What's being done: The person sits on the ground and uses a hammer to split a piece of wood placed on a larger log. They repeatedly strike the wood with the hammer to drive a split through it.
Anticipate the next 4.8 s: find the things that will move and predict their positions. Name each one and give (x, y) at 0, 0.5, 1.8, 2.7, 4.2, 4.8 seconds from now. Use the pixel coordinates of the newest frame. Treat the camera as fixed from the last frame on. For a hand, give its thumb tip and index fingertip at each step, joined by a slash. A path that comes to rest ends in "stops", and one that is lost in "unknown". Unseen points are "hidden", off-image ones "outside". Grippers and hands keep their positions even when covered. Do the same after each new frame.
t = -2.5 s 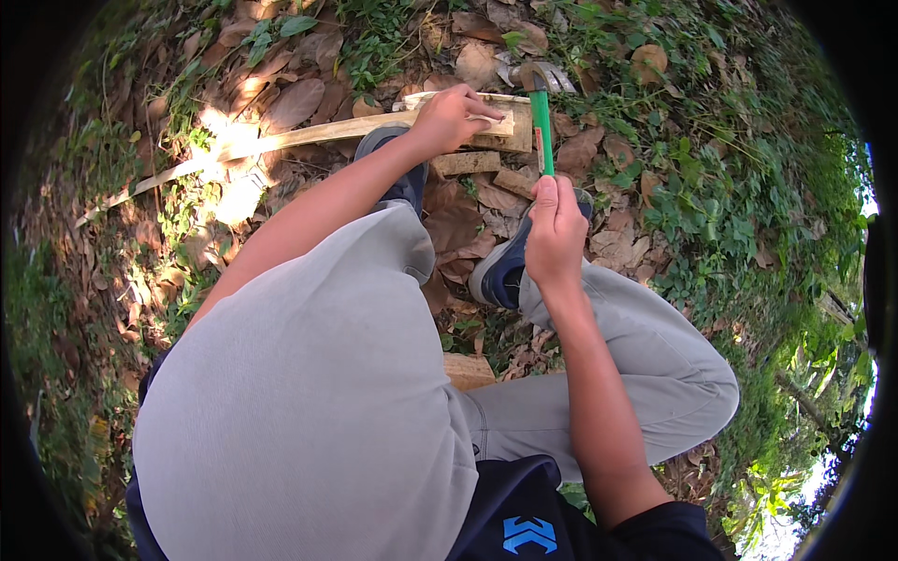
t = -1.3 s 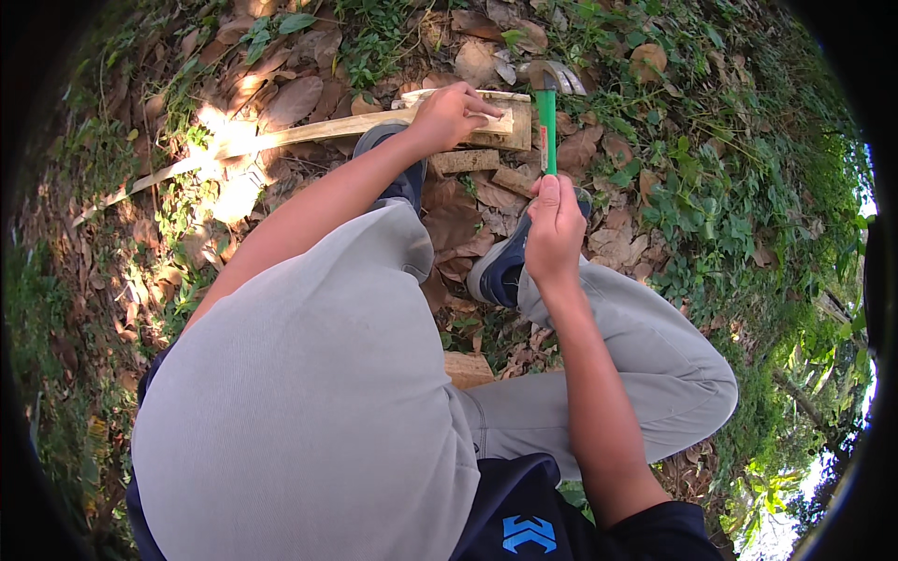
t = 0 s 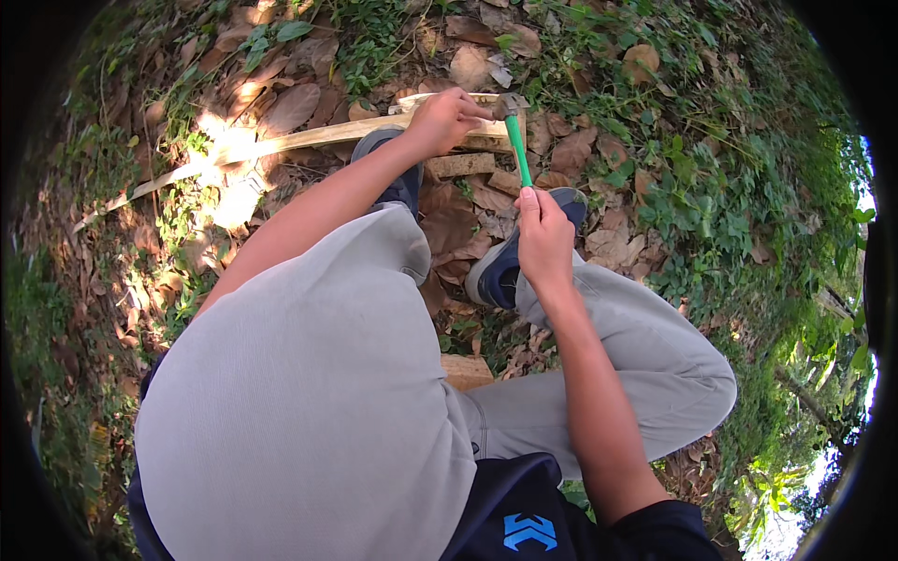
green-handled claw hammer: (522, 160) (531, 147) (531, 151) (526, 159) (547, 155) (532, 143)
right hand: (530, 187)/(524, 204) (533, 180)/(522, 198) (529, 183)/(521, 201) (532, 189)/(520, 206) (550, 182)/(529, 205) (538, 173)/(528, 192)

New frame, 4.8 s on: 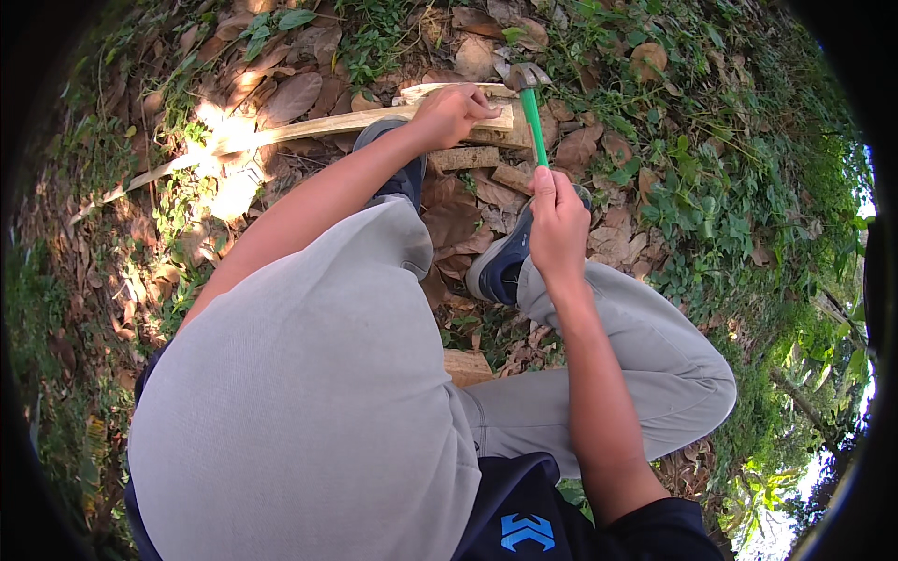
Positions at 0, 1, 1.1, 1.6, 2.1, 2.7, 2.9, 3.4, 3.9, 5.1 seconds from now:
green-handled claw hammer: (537, 137) (523, 145) (529, 140) (545, 127) (534, 132) (530, 138) (534, 136) (523, 148) (536, 131) (558, 157)
left hand: (479, 116)/(498, 114) (482, 114)/(474, 87) (483, 113)/(474, 85) (483, 115)/(474, 89) (484, 116)/(474, 91) (482, 114)/(472, 89) (483, 114)/(474, 90) (484, 113)/(475, 88) (483, 114)/(474, 89) (476, 140)/(477, 91)

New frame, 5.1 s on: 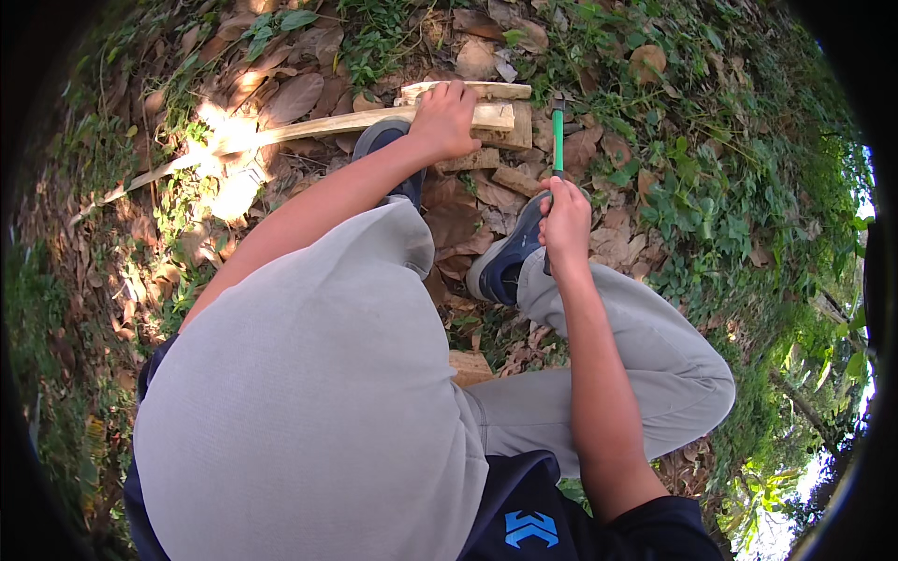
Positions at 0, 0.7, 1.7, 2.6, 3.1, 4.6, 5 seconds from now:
green-handled claw hammer: (557, 158) (556, 164) (543, 101) (525, 80) (506, 79) (492, 65) (610, 135)
right hand: (555, 176)/(543, 184) (544, 182)/(550, 182) (544, 132)/(554, 118) (550, 101)/(549, 82) (549, 100)/(532, 82) (522, 88)/(516, 72) (607, 164)/(606, 156)

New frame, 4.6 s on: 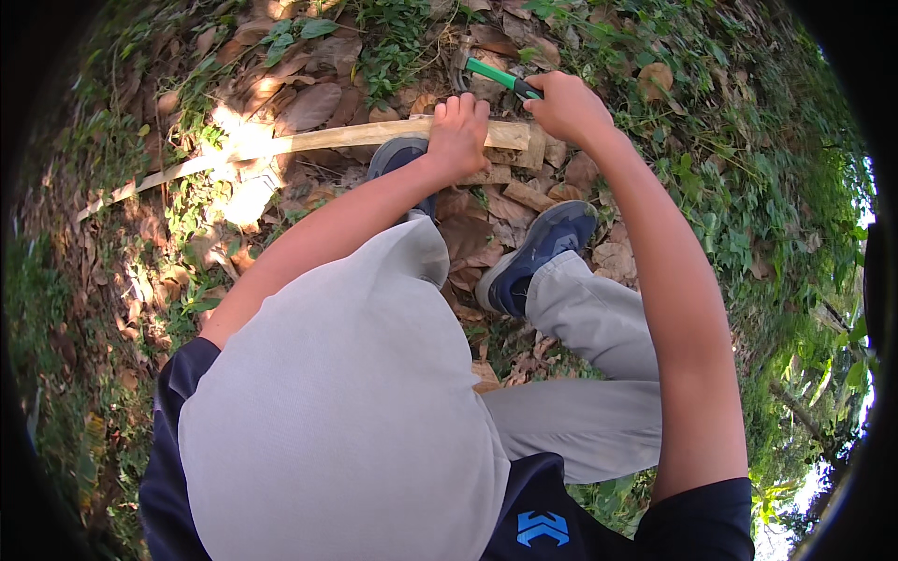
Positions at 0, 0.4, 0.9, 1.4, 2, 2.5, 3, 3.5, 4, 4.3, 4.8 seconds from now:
green-handled claw hammer: (508, 81) (621, 155) (587, 201) (580, 205) (556, 187) (558, 182) (541, 182) (549, 180) (552, 176) (556, 177) (541, 187)
left hand: (488, 162)/(486, 112) (488, 161)/(490, 112) (495, 149)/(510, 119) (506, 148)/(515, 121) (511, 137)/(509, 130) (508, 139)/(509, 131) (504, 142)/(505, 116) (489, 144)/(501, 120) stops
right hand: (537, 105)/(530, 89) (617, 183)/(616, 174) (583, 226)/(577, 227) (569, 218)/(567, 237) (551, 211)/(557, 220) (549, 208)/(558, 213) (539, 207)/(548, 213) (541, 208)/(550, 216) (542, 201)/(551, 211) (546, 200)/(554, 209) (537, 209)/(548, 220)

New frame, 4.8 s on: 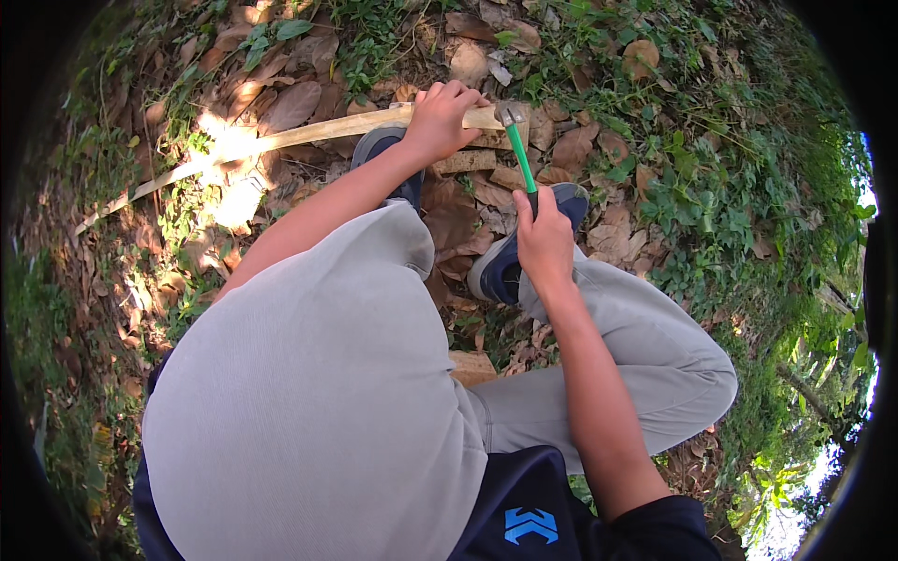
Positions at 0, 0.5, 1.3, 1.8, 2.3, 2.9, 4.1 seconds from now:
green-handled claw hammer: (525, 170) (540, 159) (543, 160) (524, 165) (537, 156) (529, 164) (529, 164)
right hand: (522, 193)/(534, 204) (531, 184)/(541, 196) (528, 183)/(538, 193) (522, 188)/(537, 201) (527, 182)/(539, 194) (526, 190)/(540, 198) (527, 196)/(540, 184)

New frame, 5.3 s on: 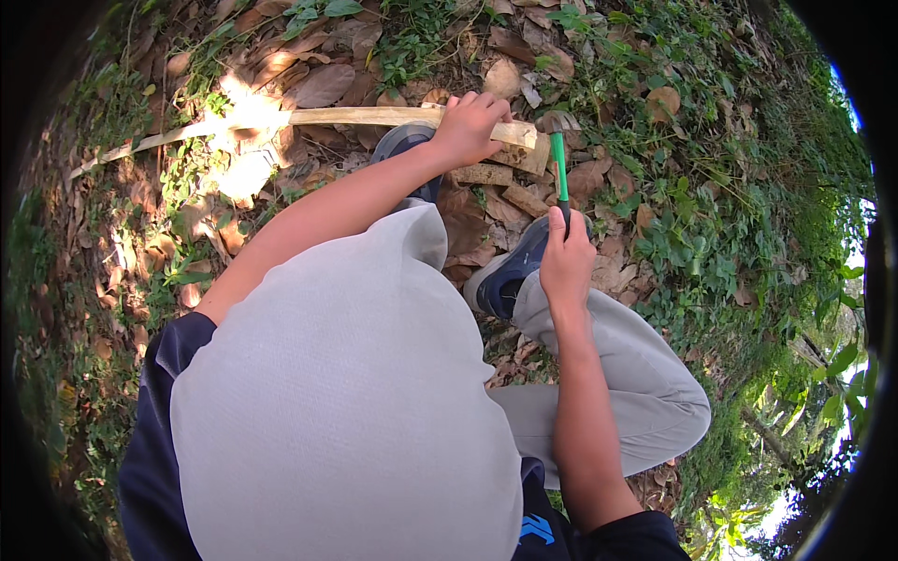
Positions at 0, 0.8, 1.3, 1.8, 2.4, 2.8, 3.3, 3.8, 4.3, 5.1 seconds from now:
green-handled claw hammer: (561, 181) (614, 167) (583, 152) (582, 147) (610, 141) (559, 157) (554, 169) (551, 172) (547, 173) (579, 132)
short pale wooden slat: (434, 107) (517, 122) (520, 122) (521, 121) (522, 119) stops
right hand: (558, 209)/(559, 221) (574, 204)/(576, 206) (566, 195)/(568, 198) (575, 187)/(575, 200) (587, 178)/(584, 191) (558, 190)/(558, 207) (550, 201)/(557, 216) (545, 203)/(552, 219) (543, 204)/(552, 217) (561, 174)/(562, 192)

